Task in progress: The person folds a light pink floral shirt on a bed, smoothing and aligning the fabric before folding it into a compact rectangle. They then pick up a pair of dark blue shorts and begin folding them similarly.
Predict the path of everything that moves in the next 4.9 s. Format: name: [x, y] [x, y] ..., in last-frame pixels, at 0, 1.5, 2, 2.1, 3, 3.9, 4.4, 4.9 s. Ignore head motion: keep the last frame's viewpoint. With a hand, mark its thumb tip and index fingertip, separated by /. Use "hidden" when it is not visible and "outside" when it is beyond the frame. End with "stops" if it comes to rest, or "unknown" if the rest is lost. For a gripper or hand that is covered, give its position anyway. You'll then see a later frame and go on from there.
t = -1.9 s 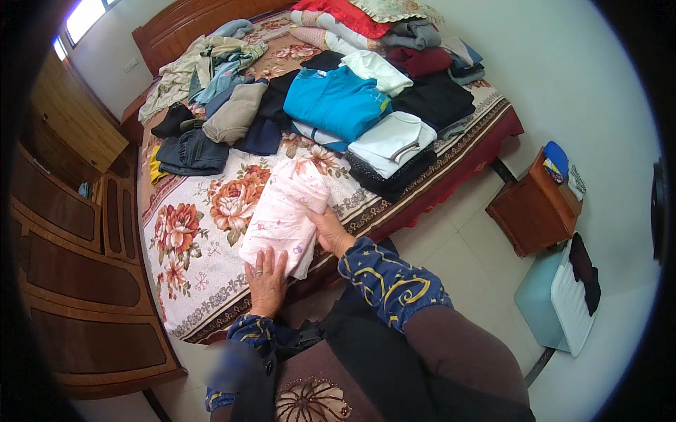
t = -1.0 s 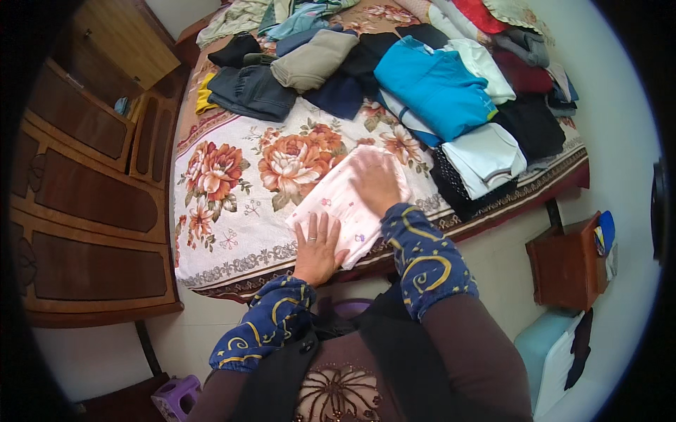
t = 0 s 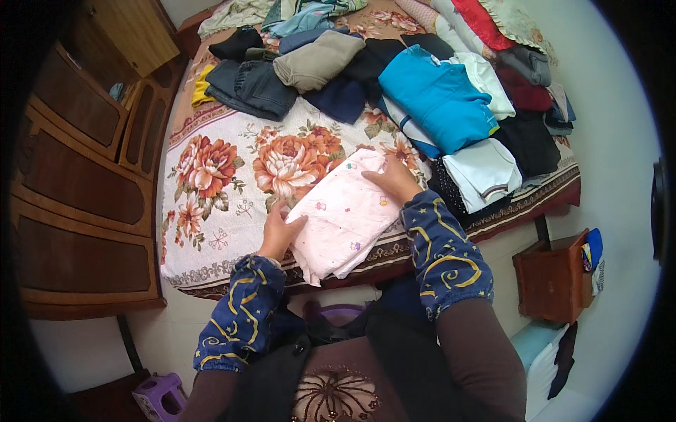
light pink floral shirt: [341, 214] [343, 204] [338, 205] [340, 206] [338, 202] [338, 200] [366, 213] [361, 229]
left hand: [305, 218]/[286, 205] [324, 229]/[306, 203] [313, 174]/[312, 167] [315, 172]/[313, 172] [310, 201]/[300, 181] [307, 206]/[305, 195] [347, 248]/[362, 240] [322, 254]/[337, 231]
right hand: [365, 174]/[385, 160] [367, 176]/[365, 166] [358, 165]/[365, 165] [361, 164]/[368, 165] [369, 169]/[375, 153] [352, 203]/[364, 190] [439, 174]/[378, 160] [378, 212]/[369, 207]

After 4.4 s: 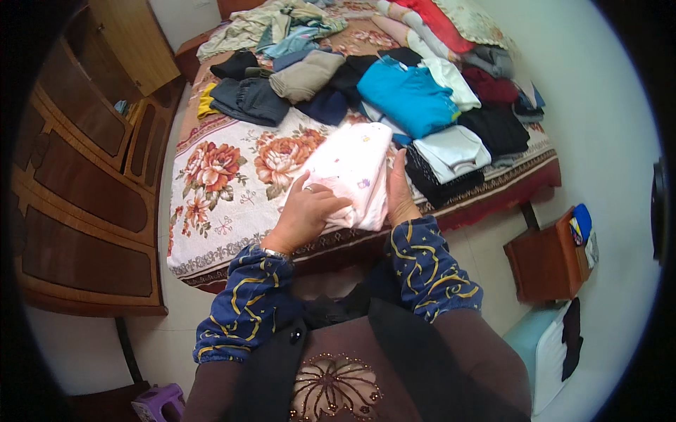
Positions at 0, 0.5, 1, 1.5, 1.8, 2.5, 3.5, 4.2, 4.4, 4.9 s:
light pink floral shirt: [349, 174] [349, 207] [345, 202] [460, 151] [459, 149] [459, 151] stops
dark blue shorts with white stripes: [323, 105] [323, 105] [323, 105] [323, 105] [323, 105] [323, 105] [323, 105] [323, 105] [326, 107] [318, 145]
left hand: [337, 213]/[349, 204] [317, 235]/[329, 212] [303, 227]/[294, 208] [415, 143]/[409, 132] [421, 138]/[414, 123] [442, 167]/[445, 150] [327, 203]/[321, 183] [309, 197]/[303, 179] unknown
right hand: [407, 147]/[358, 144] [364, 196]/[356, 194] [359, 197]/[357, 186] [481, 156]/[477, 147] [474, 155]/[475, 152] [451, 139]/[461, 126] [437, 132]/[442, 121] [337, 158]/[347, 143] [337, 124]/[352, 123] [328, 200]/[322, 194]

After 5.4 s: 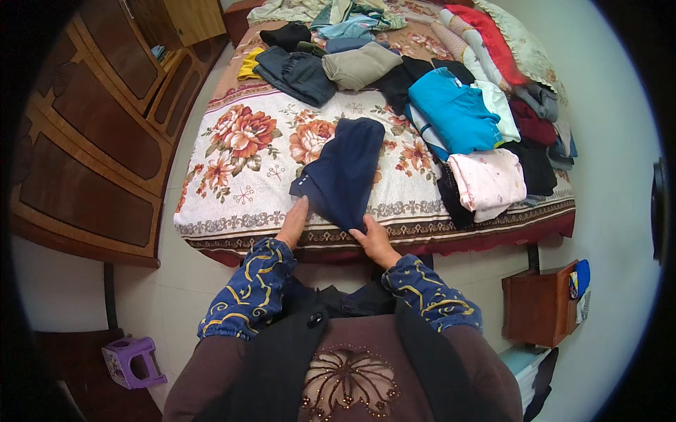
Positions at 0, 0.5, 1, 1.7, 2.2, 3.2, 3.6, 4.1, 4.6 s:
dark blue shorts with white stripes: [340, 174] [350, 200] [369, 233] [330, 194] [325, 201] [325, 205] stops
left hand: [310, 200]/[313, 199] [320, 221]/[319, 212] [306, 216]/[306, 204] [243, 182]/[245, 179] [271, 225]/[256, 217] [266, 230]/[260, 230] [258, 221]/[252, 225] [278, 256]/[268, 228] [232, 201]/[228, 192]
right hand: [350, 231]/[358, 223] [391, 248]/[383, 222] [429, 246]/[416, 210] [392, 116]/[387, 115] [366, 226]/[380, 221] [369, 234]/[369, 232] [387, 226]/[386, 222] [379, 241]/[377, 223] [412, 184]/[410, 167]

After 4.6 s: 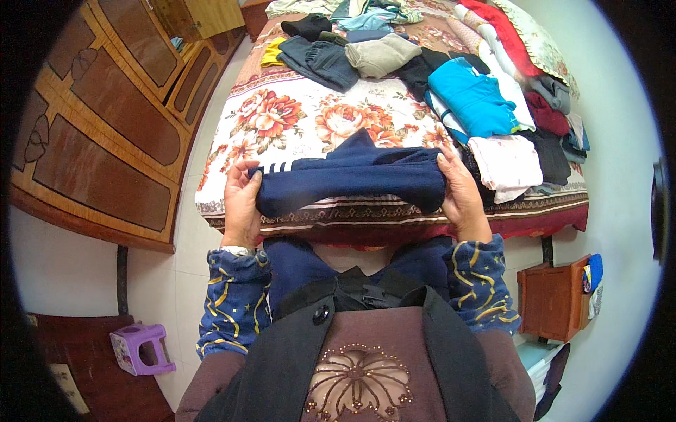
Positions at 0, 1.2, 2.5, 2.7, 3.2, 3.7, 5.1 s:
dark blue shorts with white stripes: [354, 174] [338, 75] [352, 166] [350, 165] [352, 163] [352, 156] [360, 176]
left hand: [260, 171]/[256, 162] [237, 80]/[241, 72] [288, 191]/[276, 186] [289, 194]/[282, 192] [292, 190]/[286, 181] [314, 162]/[311, 155] [351, 193]/[352, 187]
right hand: [437, 158]/[434, 144] [429, 88]/[430, 60] [402, 169]/[413, 160] [402, 170]/[413, 161] [403, 171]/[413, 161] [361, 165]/[373, 148] [371, 205]/[377, 199]

